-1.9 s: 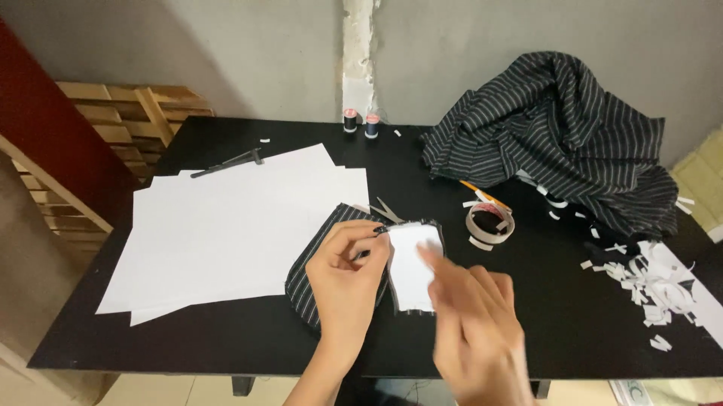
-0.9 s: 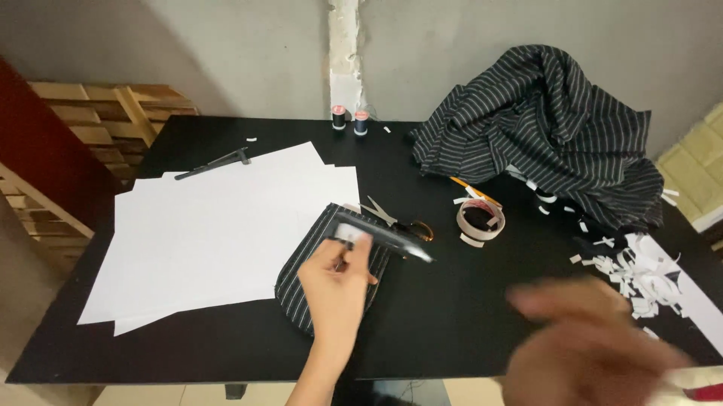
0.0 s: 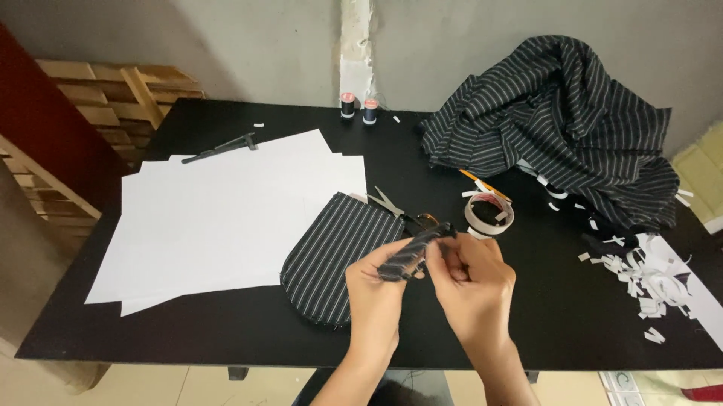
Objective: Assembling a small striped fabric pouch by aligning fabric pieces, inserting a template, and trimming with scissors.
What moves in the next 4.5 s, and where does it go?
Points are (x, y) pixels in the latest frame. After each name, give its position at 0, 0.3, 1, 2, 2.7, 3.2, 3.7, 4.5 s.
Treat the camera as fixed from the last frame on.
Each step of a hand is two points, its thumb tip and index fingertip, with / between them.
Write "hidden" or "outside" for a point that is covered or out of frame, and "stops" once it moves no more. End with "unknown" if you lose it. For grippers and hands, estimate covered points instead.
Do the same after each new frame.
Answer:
striped fabric piece with white template backing: (413, 253) (362, 268) (383, 273) (432, 348) (435, 359) (437, 357) (403, 339) (362, 318)
sewing needle with black thread: hidden hidden (434, 252) hidden hidden hidden hidden (446, 274)
left hand: (422, 250)/(426, 240) (401, 245)/(408, 234) (421, 244)/(421, 235) (441, 300)/(444, 287) (436, 384)/(470, 328) (431, 365)/(461, 315) (433, 291)/(434, 283) (404, 267)/(419, 258)
right hand: (434, 246)/(437, 263) (465, 265)/(445, 230) (443, 262)/(443, 262) (452, 328)/(440, 318) (444, 347)/(424, 334) (443, 327)/(424, 317) (433, 320)/(431, 308) (459, 287)/(460, 279)

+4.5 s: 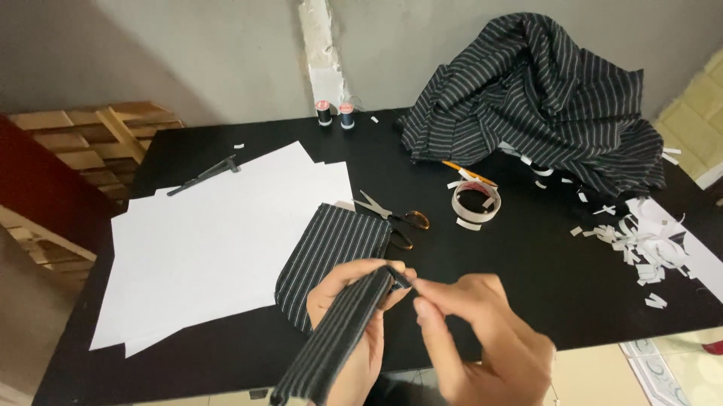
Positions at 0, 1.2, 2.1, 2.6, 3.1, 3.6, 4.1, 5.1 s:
striped fabric piece with white template backing: (337, 335) (418, 280) (397, 356) (395, 358) (415, 352) (364, 322) (326, 272) (312, 266)
sewing needle with black thread: (409, 282) hidden hidden hidden hidden hidden (456, 259) (400, 240)
left hand: (371, 278)/(388, 265) (417, 275)/(403, 244) (401, 312)/(403, 301) (401, 309)/(401, 301) (388, 305)/(393, 281) (390, 272)/(408, 274) (371, 252)/(375, 248) (338, 248)/(337, 246)
right hand: (423, 293)/(422, 285) (442, 274)/(425, 253) (464, 378)/(422, 313) (440, 379)/(420, 309) (439, 335)/(415, 276) (425, 300)/(433, 285) (467, 269)/(454, 247) (414, 251)/(394, 244)

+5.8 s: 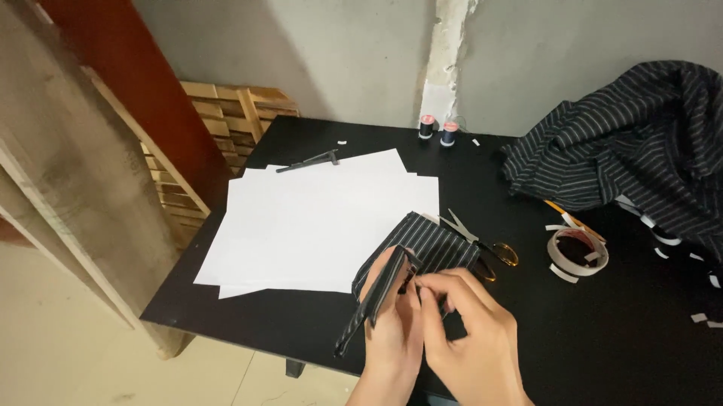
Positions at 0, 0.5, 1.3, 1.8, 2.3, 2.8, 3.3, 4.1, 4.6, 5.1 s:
striped fabric piece with white template backing: (375, 293) (406, 336) (414, 344) (425, 355) (433, 363) (449, 370) (438, 361) (454, 362) (461, 344) (488, 354)
left hand: (394, 260)/(401, 262) (416, 287)/(421, 274) (427, 295)/(434, 288) (430, 298)/(438, 298) (447, 310)/(449, 313) (461, 317)/(471, 320) (452, 308)/(463, 309) (467, 314)/(479, 317) (452, 288)/(460, 281) (464, 303)/(479, 292)
right hand: (427, 292)/(416, 286) (438, 305)/(428, 304) (457, 325)/(438, 320) (439, 394)/(431, 333) outside/(439, 329) outside/(466, 328) (462, 342)/(444, 342) (495, 324)/(487, 350) (477, 313)/(466, 303) (506, 314)/(480, 300)

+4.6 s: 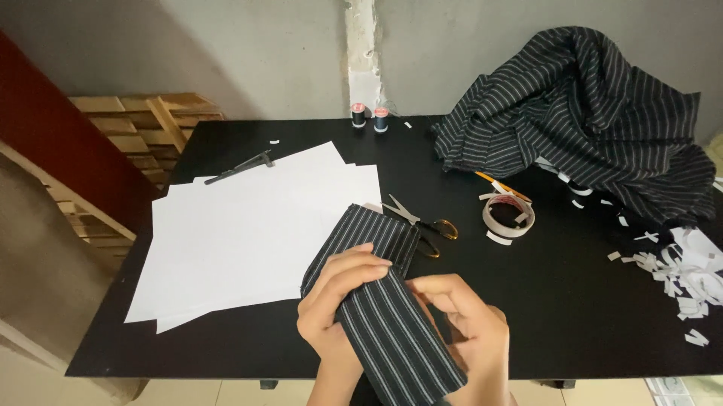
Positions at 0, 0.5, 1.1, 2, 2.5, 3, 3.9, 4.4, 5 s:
striped fabric piece with white template backing: (395, 336) (419, 341) (411, 329) (344, 305) (210, 257) (316, 238) (383, 266) (386, 258) (399, 252)
left hand: (377, 283)/(386, 273) (390, 295)/(406, 280) (388, 272)/(397, 264) (387, 274)/(399, 280) (259, 259)/(261, 254) (365, 257)/(376, 246) (434, 285)/(437, 290) (437, 287)/(433, 297) (447, 271)/(453, 270)
right hand: (410, 300)/(398, 292) (431, 297)/(408, 288) (422, 289)/(411, 277) (511, 226)/(503, 220) unknown

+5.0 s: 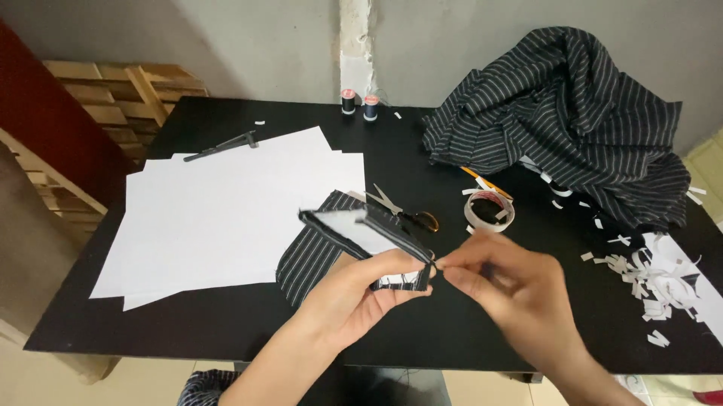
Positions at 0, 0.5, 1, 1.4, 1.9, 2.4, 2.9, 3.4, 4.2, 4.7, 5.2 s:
striped fabric piece with white template backing: (373, 240) (392, 238) (418, 244) (412, 237) (395, 234) (410, 247) (414, 246) (411, 243) (401, 223) (187, 211) (259, 233)
sewing needle with black thread: (435, 265) (442, 270) (440, 265) (438, 261) (435, 256) hidden hidden hidden (450, 293) (436, 288) (419, 282)
left hand: (420, 262)/(426, 261) (433, 266)/(438, 264) (431, 267)/(431, 262) (431, 261)/(431, 247) (424, 260)/(426, 244) (438, 264)/(437, 243) (443, 268)/(444, 243) (413, 248)/(416, 241) (399, 230)/(399, 231) (202, 206)/(183, 202) (300, 215)/(287, 205)
right hand: (448, 273)/(440, 270) (452, 274)/(444, 280) (447, 268)/(446, 277) (444, 262)/(443, 270) (448, 254)/(443, 261) (457, 256)/(452, 268) (458, 255)/(460, 267) (437, 254)/(430, 255) (464, 281)/(485, 299) unknown

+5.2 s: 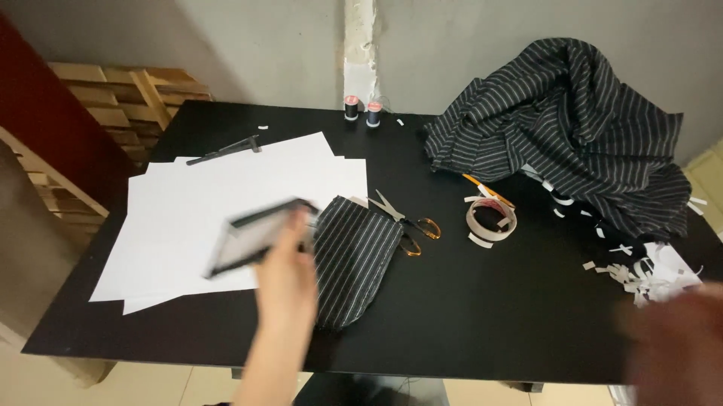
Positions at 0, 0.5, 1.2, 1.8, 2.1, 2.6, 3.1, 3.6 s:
striped fabric piece with white template backing: (260, 237) (349, 325) (386, 349) (421, 367) (393, 340) (409, 346) (407, 342) (398, 338)
sewing needle with black thread: (419, 288) (400, 281) hidden hidden hidden hidden (416, 282) (413, 274)
left hand: (301, 220)/(287, 209) (378, 288)/(390, 262) (399, 310)/(411, 300) (388, 380)/(442, 329) (387, 303)/(414, 287) (407, 300)/(426, 293) (405, 305)/(414, 288) (384, 298)/(412, 280)

